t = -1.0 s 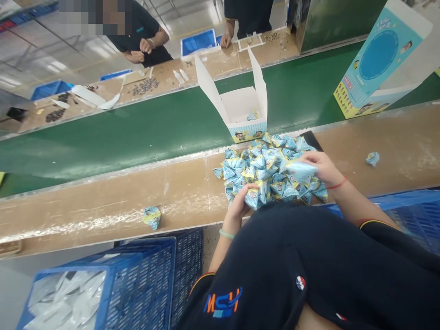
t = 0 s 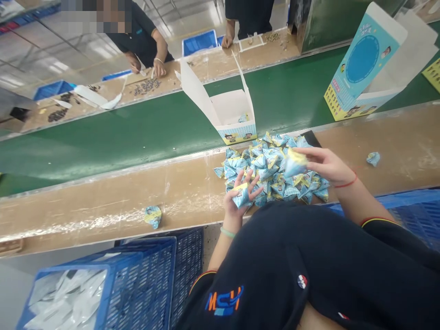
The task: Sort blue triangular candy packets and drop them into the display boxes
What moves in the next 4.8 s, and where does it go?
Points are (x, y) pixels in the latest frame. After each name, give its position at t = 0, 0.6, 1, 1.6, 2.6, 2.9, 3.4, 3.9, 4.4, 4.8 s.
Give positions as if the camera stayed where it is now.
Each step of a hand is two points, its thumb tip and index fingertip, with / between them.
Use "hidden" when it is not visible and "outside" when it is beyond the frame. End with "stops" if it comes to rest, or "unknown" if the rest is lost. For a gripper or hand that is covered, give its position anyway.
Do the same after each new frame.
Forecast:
blue and yellow display box: (231, 114) (231, 114) (231, 114) (231, 114) (174, 127) (163, 129) (183, 109) stops
blue triangular candy packet: (241, 194) (248, 187) hidden hidden hidden hidden hidden hidden hidden hidden
blue triangular candy packet: hidden hidden (278, 172) (278, 181) (202, 165) (198, 142) hidden hidden hidden hidden
left hand: (240, 192)/(244, 172) (245, 183)/(248, 172) (239, 176)/(242, 159) (241, 174)/(240, 170) unknown
right hand: (298, 166)/(287, 154) (286, 170)/(285, 157) (279, 179)/(276, 175) (280, 187)/(277, 181) (202, 171)/(208, 167) (200, 157)/(204, 145) (279, 154)/(278, 150) (262, 168)/(251, 167) (301, 102)/(311, 85) (293, 136)/(293, 131)

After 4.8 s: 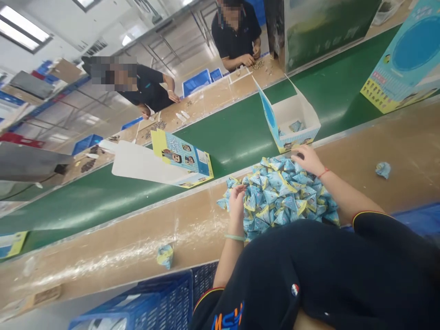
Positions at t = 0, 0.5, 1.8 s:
left hand: (244, 194)/(243, 188) (284, 196)/(282, 183) (268, 181)/(267, 177)
right hand: (292, 157)/(291, 150) (294, 167)/(292, 158) (433, 67)/(429, 68)

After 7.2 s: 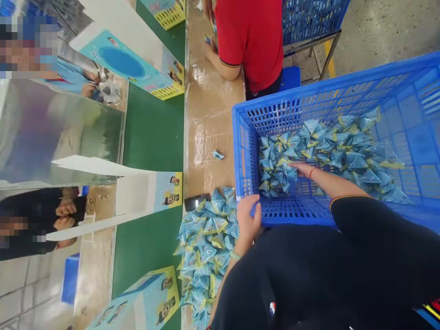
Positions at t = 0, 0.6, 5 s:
left hand: (257, 204)/(260, 199) (246, 226)/(242, 202) (216, 286)/(206, 260)
right hand: (285, 163)/(285, 166) (239, 210)/(235, 201) (222, 271)/(221, 257)

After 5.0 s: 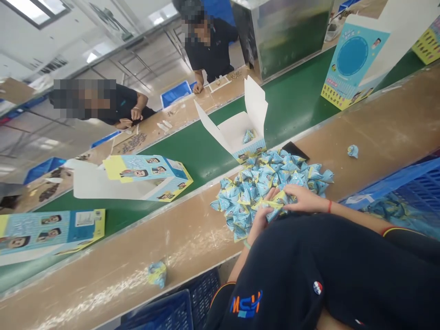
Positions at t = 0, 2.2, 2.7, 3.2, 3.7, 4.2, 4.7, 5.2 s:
blue and yellow display box: (242, 133) (242, 133) (242, 133) (219, 146) (198, 158) (194, 155) stops
blue and yellow display box: (357, 66) (357, 66) (357, 66) (357, 66) (357, 66) (357, 66) (357, 66) (340, 65)
blue triangular candy packet: (277, 204) (274, 189) (297, 161) (295, 170) (288, 181) (292, 178) (315, 174) (344, 170)
left hand: (273, 210)/(274, 188) (265, 182)/(270, 175) unknown
right hand: (282, 208)/(286, 202) (278, 194)/(274, 189) (295, 166)/(298, 170) (291, 160)/(285, 174) (286, 177)/(289, 176) (290, 180)/(288, 172) (287, 179)/(291, 180) (333, 158)/(334, 168)

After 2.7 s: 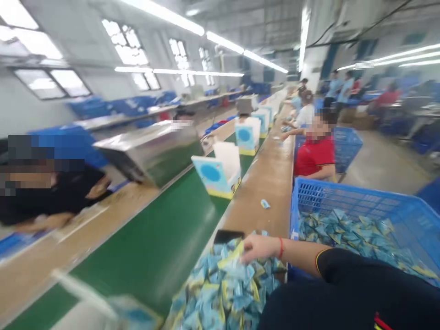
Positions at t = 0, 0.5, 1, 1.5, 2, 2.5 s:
blue and yellow display box: (113, 310) outside outside outside stops
blue triangular candy packet: (234, 258) (238, 269) (243, 283) (245, 271) (260, 246) (273, 225)
right hand: (234, 268)/(242, 264) (227, 264)/(233, 283) (237, 281)/(241, 274) (244, 277)/(238, 266) (240, 282)/(245, 277) (261, 221)/(267, 228)

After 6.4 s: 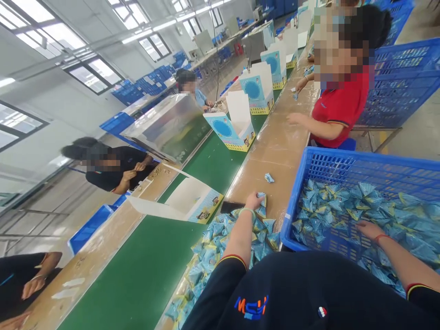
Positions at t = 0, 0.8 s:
blue triangular candy packet: (261, 204) (263, 215)
left hand: (263, 197)/(259, 198) (265, 221)/(262, 208)

